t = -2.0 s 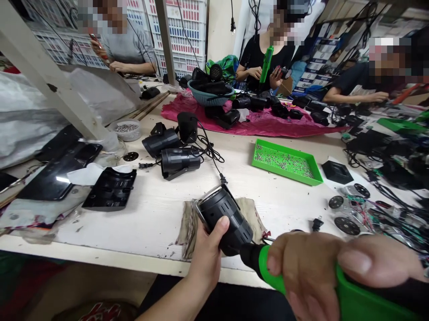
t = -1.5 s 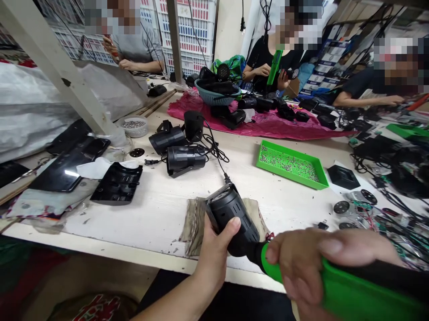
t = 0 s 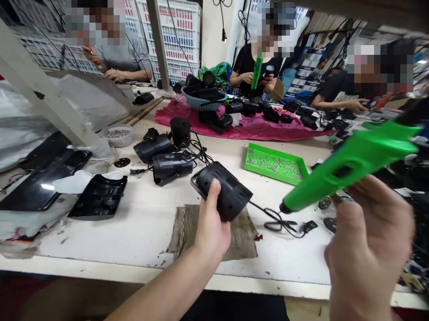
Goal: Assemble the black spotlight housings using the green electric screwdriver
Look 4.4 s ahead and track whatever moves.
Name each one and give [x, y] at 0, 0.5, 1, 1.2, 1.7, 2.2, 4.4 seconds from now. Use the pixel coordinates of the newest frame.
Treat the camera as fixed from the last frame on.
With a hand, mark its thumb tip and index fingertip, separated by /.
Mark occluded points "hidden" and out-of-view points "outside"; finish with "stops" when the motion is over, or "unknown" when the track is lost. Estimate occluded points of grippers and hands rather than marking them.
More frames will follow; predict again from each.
black spotlight housing with cord: [223, 191] [249, 242] [212, 250] [210, 255] [223, 239] [224, 241] [231, 222]
green electric screwdriver: [349, 165] [260, 111] [260, 111] [219, 141] [349, 155] [358, 188] [418, 242]
left hand: [212, 179]/[215, 175] [215, 232]/[229, 216] [208, 241]/[213, 211] [201, 232]/[210, 217] [205, 228]/[204, 201] [205, 238]/[205, 206] [218, 226]/[213, 208]
right hand: [358, 215]/[363, 190] [270, 228]/[255, 210] [254, 184]/[260, 159] [196, 157]/[216, 128] [317, 161]/[311, 143] [327, 193]/[322, 174] unknown

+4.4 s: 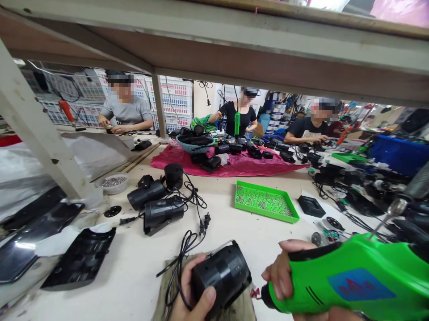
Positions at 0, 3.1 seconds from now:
green electric screwdriver: [349, 281] [284, 282]
right hand: outside/[290, 245] [256, 269]/[231, 251]

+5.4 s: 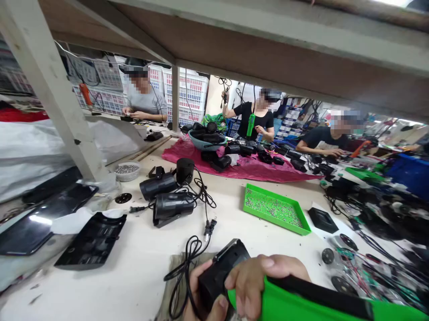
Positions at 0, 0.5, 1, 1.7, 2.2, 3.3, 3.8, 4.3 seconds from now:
black spotlight housing with cord: hidden hidden [223, 276] [225, 279] [229, 280] [254, 268] [223, 286] [205, 277]
green electric screwdriver: [322, 303] [326, 309] [328, 310] [310, 309] [338, 307] [215, 166] [215, 166] [282, 222]
right hand: [287, 294]/[248, 294] [297, 302]/[248, 282] [290, 294]/[272, 278] [313, 289]/[287, 271] [359, 280]/[339, 284] [276, 257]/[277, 234] [252, 262]/[258, 228] [266, 229]/[270, 217]

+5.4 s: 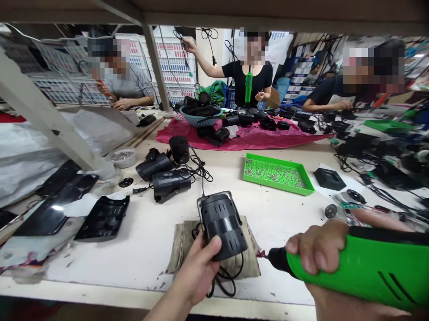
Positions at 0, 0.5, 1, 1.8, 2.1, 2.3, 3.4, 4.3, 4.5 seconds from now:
black spotlight housing with cord: [223, 226] [232, 217] [231, 221] [230, 221] [230, 221] [231, 221] [232, 222] [222, 212] [225, 214]
green electric screwdriver: [362, 267] [359, 270] [353, 286] [316, 267] [328, 270] [338, 273] [320, 271] [284, 214] [310, 230]
left hand: [219, 235]/[220, 222] [230, 213]/[230, 208] [232, 217]/[229, 209] [232, 217]/[229, 211] [232, 216]/[228, 210] [233, 217]/[228, 210] [233, 218]/[231, 212] [230, 211]/[232, 209] [231, 212]/[233, 211]
right hand: outside/[365, 218] [374, 259]/[324, 223] [331, 239]/[297, 285] [321, 258]/[295, 238] unknown

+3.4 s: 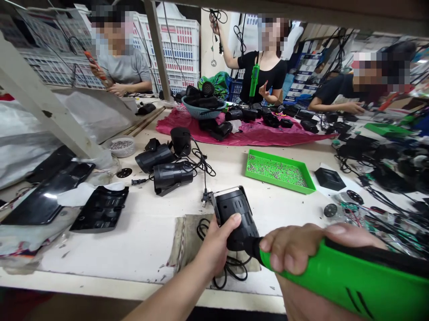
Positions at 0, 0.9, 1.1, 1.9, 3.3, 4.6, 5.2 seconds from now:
black spotlight housing with cord: [236, 218] [226, 208] [228, 210] hidden [235, 221] [238, 218] [239, 220]
green electric screwdriver: [345, 275] [320, 218] [377, 247] [344, 248] [346, 290] [328, 263] [325, 256]
right hand: [344, 244]/[316, 245] [411, 262]/[291, 185] unknown

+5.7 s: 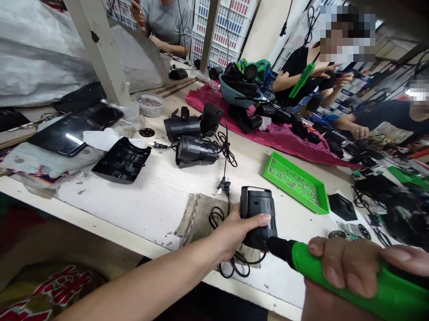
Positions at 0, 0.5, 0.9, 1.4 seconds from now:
green electric screwdriver: [355, 278] [359, 281] [364, 286] outside
right hand: [401, 273]/[383, 275] [411, 278]/[397, 285] [411, 299]/[362, 284] outside

